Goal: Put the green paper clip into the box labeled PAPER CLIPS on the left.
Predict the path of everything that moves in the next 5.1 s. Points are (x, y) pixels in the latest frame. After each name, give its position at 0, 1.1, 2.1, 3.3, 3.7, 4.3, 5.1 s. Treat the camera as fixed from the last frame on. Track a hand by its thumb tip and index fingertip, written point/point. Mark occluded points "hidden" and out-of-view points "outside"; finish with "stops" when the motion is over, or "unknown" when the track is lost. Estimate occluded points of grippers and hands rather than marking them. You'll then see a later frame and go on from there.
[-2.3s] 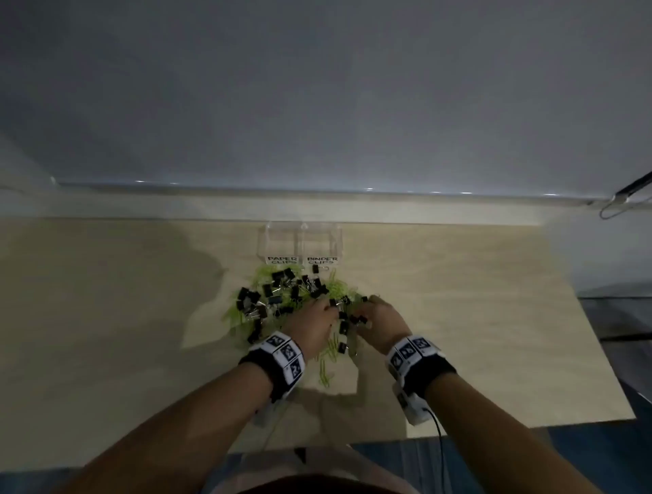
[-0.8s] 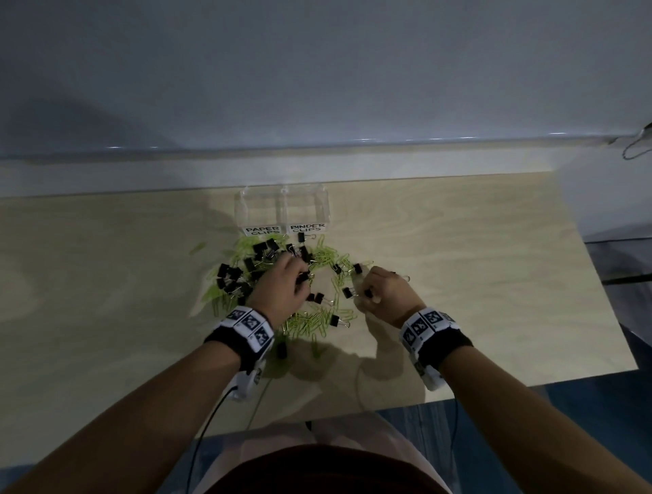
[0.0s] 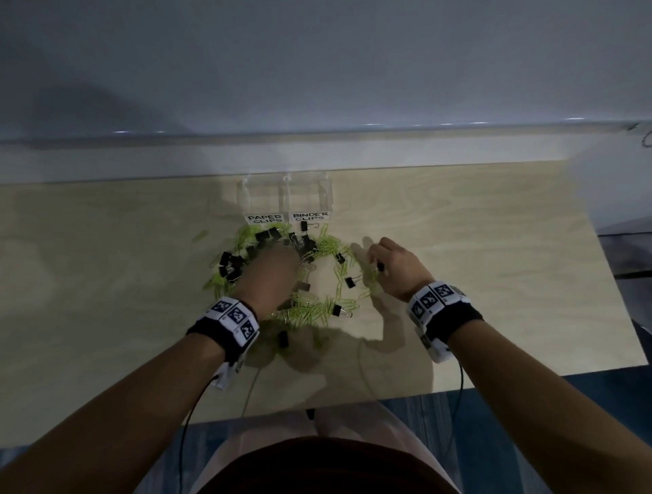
black binder clip: (380, 267) hidden (410, 269) stops
black binder clip: (349, 282) (363, 271) hidden hidden hidden (387, 271) (387, 271)
bunch of green paper clips: hidden hidden (335, 281) (260, 207) stops
left hand: (292, 274)/(298, 260) (338, 264)/(329, 252) (332, 298)/(337, 275) (262, 212)/(264, 210) (289, 244)/(292, 229) (319, 289)/(328, 286) (252, 191)/(253, 188)
right hand: (382, 270)/(373, 265) (369, 279)/(370, 266) (365, 299)/(362, 268) (286, 194)/(284, 194) (333, 222)/(324, 216) (343, 283)/(340, 277) (278, 191)/(276, 193)

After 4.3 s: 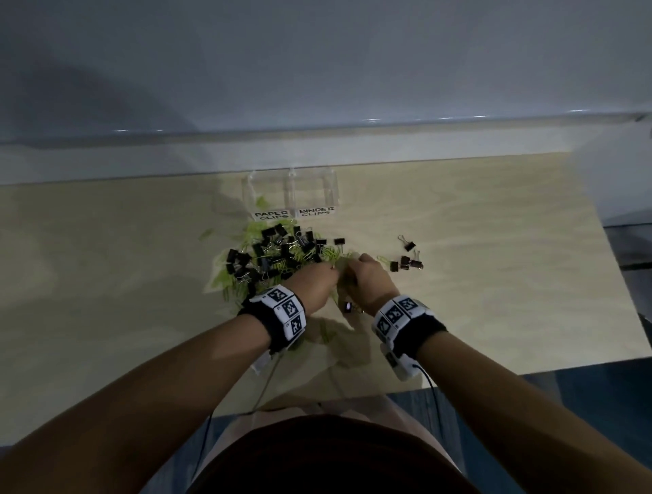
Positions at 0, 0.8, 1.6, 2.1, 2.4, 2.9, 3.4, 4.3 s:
bunch of green paper clips: hidden hidden hidden (327, 279) (303, 259) (258, 191) (263, 195) (271, 202)
left hand: (326, 285)/(334, 282) (258, 188)/(259, 185) (310, 300)/(327, 288) (322, 285)/(328, 281) (303, 264)/(303, 256) (252, 186)/(250, 179) (280, 203)/(288, 199) (316, 295)/(311, 279)
right hand: (350, 279)/(347, 273) (285, 188)/(282, 190) (345, 296)/(343, 256) (343, 290)/(337, 289) (346, 269)/(341, 269) (277, 185)/(267, 186) (345, 292)/(340, 289) (329, 278)/(329, 261)

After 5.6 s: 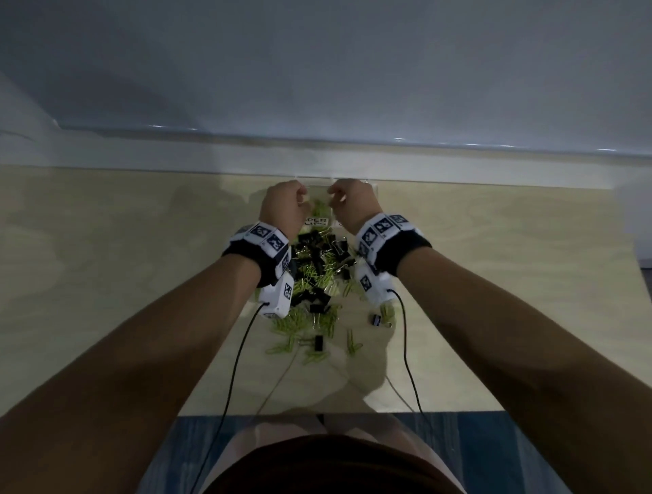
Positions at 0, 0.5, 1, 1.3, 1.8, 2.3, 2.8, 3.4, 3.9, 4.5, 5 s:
black binder clip: (376, 320) (376, 320) (376, 320) (376, 320) (376, 320) (376, 320) (360, 315) (387, 302) (408, 292) stops
black binder clip: (319, 343) (319, 343) (319, 343) (319, 343) (319, 343) (319, 343) (319, 343) (319, 343) (317, 343) (323, 342) (268, 310)
left hand: (308, 202)/(307, 193) (369, 305)/(388, 295) (360, 306)/(350, 278) (359, 302)/(358, 289) (346, 287)/(347, 289) (311, 187)/(306, 187) (313, 314)/(336, 302) (283, 284)/(283, 279) (319, 358)/(316, 336) (327, 350)/(329, 336) (273, 313)/(263, 307)
right hand: (336, 197)/(330, 193) (413, 303)/(403, 296) (402, 317)/(397, 304) (385, 314)/(376, 300) (380, 298)/(374, 297) (324, 198)/(321, 195) (361, 320)/(351, 310) (393, 294)/(392, 288) (322, 304)/(328, 301) (407, 293)/(406, 288) (358, 335)/(369, 305)

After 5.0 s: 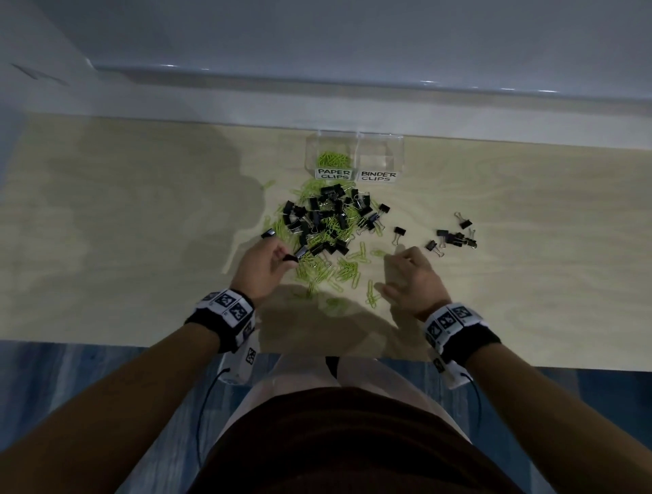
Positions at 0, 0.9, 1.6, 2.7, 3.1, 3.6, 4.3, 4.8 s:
black binder clip: (290, 258) (271, 253) stops
bunch of green paper clips: hidden hidden hidden (328, 259) (334, 244) (336, 155) (336, 160) hidden
left hand: (295, 259)/(286, 254) (330, 265)/(328, 261) (329, 138)/(328, 140) (323, 266)/(324, 258) (338, 241)/(333, 242) (334, 160)/(333, 143) (327, 278)/(330, 263) (340, 289)/(339, 280)
right hand: (378, 286)/(389, 259) (358, 263)/(353, 260) (343, 147)/(343, 138) (361, 265)/(360, 266) (369, 238)/(364, 240) (350, 151)/(349, 143) (361, 284)/(357, 264) (366, 271)/(366, 272)

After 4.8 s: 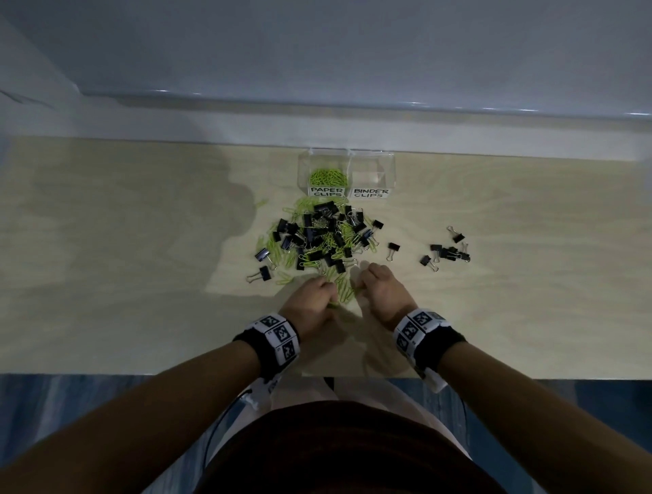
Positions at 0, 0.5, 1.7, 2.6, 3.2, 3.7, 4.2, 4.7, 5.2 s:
black binder clip: hidden hidden hidden hidden hidden (351, 264) (402, 258) stops
left hand: (336, 308)/(334, 298) (322, 278)/(324, 275) (330, 286)/(320, 262) (319, 240)/(329, 232) (320, 245)/(312, 245) (315, 255)/(317, 251) (302, 260)/(305, 262) (234, 248)/(239, 239) (288, 274)/(289, 267)
right hand: (362, 289)/(362, 289) (370, 280)/(360, 262) (348, 297)/(339, 279) (367, 209)/(363, 208) (349, 250)/(349, 251) (350, 265)/(345, 261) (391, 258)/(393, 247) (340, 270)/(322, 259) (353, 248)/(351, 244)

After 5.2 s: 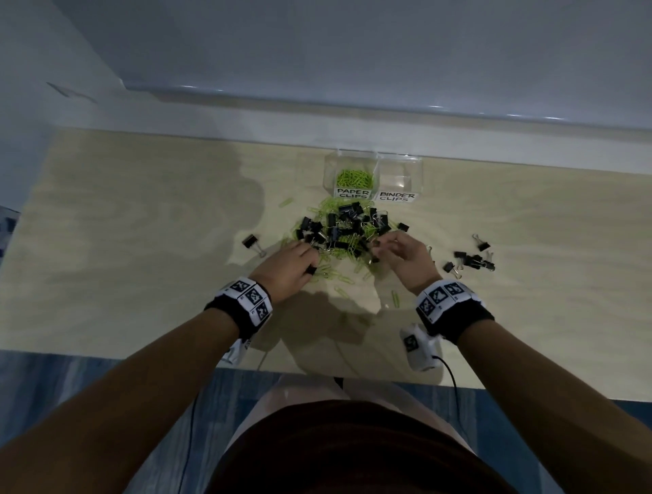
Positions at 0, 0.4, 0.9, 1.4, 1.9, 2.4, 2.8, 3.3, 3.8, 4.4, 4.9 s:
black binder clip: (288, 271) (288, 271) (284, 268) (282, 254) (255, 253) hidden hidden hidden hidden hidden (262, 261)
black binder clip: hidden hidden hidden hidden hidden hidden hidden hidden (314, 241) (278, 225) (265, 211)
black binder clip: (375, 244) (431, 246) stops
left hand: (311, 273)/(312, 266) (267, 241)/(263, 238) (285, 278)/(286, 266) (273, 268)/(283, 250) (261, 259)/(256, 248) (317, 256)/(312, 242) (312, 250)/(303, 245) (291, 243)/(290, 227) (312, 246)/(315, 233) (282, 233)/(278, 223) (330, 285)/(311, 250)
right hand: (377, 250)/(376, 246) (426, 247)/(437, 248) (371, 255)/(376, 253) (397, 255)/(387, 257) (385, 264)/(385, 256) (390, 246)/(385, 233) (363, 250)/(359, 235) (426, 241)/(434, 230) (395, 255)/(394, 234) (433, 254)/(439, 248) (352, 293)/(362, 267)

